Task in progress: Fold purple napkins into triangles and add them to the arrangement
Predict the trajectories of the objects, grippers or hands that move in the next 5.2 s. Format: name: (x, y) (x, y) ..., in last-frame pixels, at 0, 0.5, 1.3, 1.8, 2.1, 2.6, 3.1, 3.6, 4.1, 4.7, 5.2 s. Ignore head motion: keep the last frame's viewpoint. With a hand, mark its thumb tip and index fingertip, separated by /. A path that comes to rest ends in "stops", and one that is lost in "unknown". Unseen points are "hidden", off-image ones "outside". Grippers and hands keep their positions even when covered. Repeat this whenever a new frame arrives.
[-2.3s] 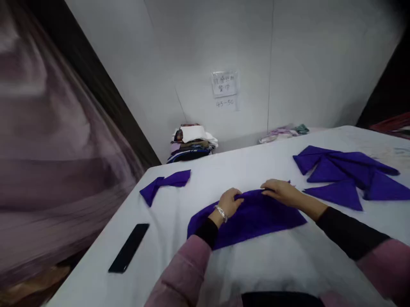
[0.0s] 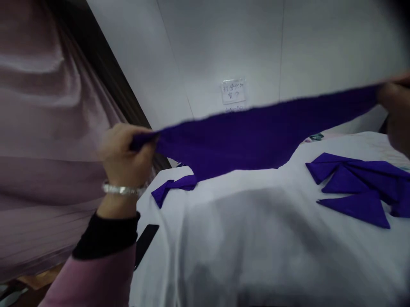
purple napkin: (243, 141) (244, 213) (253, 221) (253, 217) (252, 217) (252, 217) (251, 218) (245, 218) (245, 218) (245, 213) (245, 213)
left hand: (157, 137)/(155, 133) (188, 253)/(193, 250) (203, 205)/(203, 206) (201, 202)/(203, 205) (201, 200)/(202, 204) (203, 201)/(202, 203) (200, 202)/(197, 198) (199, 202)/(196, 197) (198, 202)/(196, 197) (217, 215)/(214, 205) (236, 232)/(232, 217)

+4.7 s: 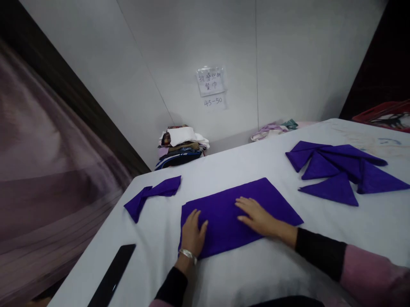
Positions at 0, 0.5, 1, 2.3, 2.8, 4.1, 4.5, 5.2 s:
purple napkin: (232, 214) (232, 214) (232, 214) (241, 217) (240, 218) (235, 224) stops
left hand: (204, 221)/(200, 211) (226, 236)/(221, 219) (228, 235)/(222, 220) (186, 211)/(185, 209) (187, 208)/(187, 208) (223, 233)/(215, 217) (223, 236)/(215, 221) (246, 231)/(236, 214)
right hand: (240, 216)/(235, 203) (234, 235)/(231, 214) (280, 215)/(279, 199) unknown

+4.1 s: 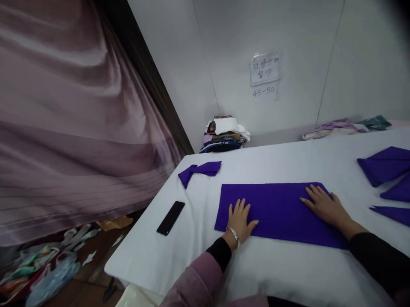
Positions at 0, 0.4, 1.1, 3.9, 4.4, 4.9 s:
left hand: (256, 217)/(250, 202) (256, 220)/(249, 205) (282, 224)/(273, 205) (237, 196)/(236, 188) (260, 194)/(254, 185) (260, 191)/(251, 182)
right hand: (304, 199)/(306, 188) (258, 220)/(256, 203) (323, 223)/(322, 207) (285, 203)/(286, 187) (288, 189)/(291, 179) (308, 189)/(312, 180)

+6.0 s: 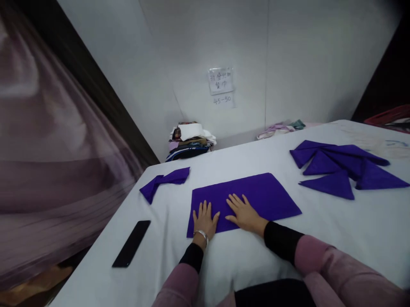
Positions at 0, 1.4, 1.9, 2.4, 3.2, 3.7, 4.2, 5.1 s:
purple napkin: (238, 200) (238, 200) (238, 200) (238, 200) (238, 200) (238, 200) (245, 204) (262, 196)
left hand: (218, 212)/(210, 203) (196, 220)/(186, 214) (221, 213)/(213, 204) (195, 219)/(187, 212) (221, 195)/(214, 188) (196, 204)/(188, 198) (195, 213)/(187, 207) (272, 180)/(262, 174)
right hand: (227, 217)/(226, 200) (284, 204)/(277, 201) (237, 218)/(234, 202) (284, 205)/(278, 198) (265, 178)/(267, 170) (262, 205)/(258, 191) (255, 230)/(248, 213) (282, 183)/(265, 186)

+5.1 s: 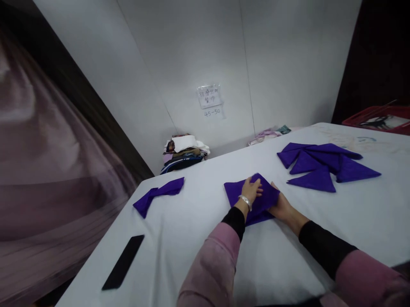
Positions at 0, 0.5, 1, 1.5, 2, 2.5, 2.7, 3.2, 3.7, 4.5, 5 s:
left hand: (260, 181)/(252, 177) (238, 212)/(236, 205) (250, 225)/(242, 207) (239, 228)/(243, 223) (242, 229)/(245, 224) (258, 236)/(244, 217) (258, 237)/(244, 217) (259, 238)/(245, 217) (261, 242)/(246, 219) (258, 238)/(244, 216) (243, 224)/(246, 222)

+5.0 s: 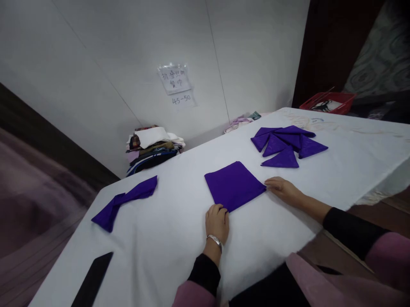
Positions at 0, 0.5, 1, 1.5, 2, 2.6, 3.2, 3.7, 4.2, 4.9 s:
purple napkin: (233, 184) (232, 186) (232, 186) (232, 186) (232, 186) (232, 186) (232, 186) (234, 187) (228, 199) (228, 203)
left hand: (225, 213)/(228, 210) (221, 216)/(225, 213) (224, 215)/(228, 209) (225, 216)/(230, 214) (231, 214)/(233, 211) (244, 223)/(230, 205) (236, 209)/(227, 195) (212, 184)/(206, 180) (203, 200)/(196, 196) (241, 230)/(237, 211)
right hand: (269, 188)/(263, 185) (264, 190)/(259, 191) (254, 206)/(245, 195) (246, 227)/(237, 207) (264, 213)/(257, 198) (264, 212)/(257, 197) (264, 213)/(257, 199) (263, 211)/(256, 197) (260, 204)/(251, 194) (251, 252)/(236, 234)

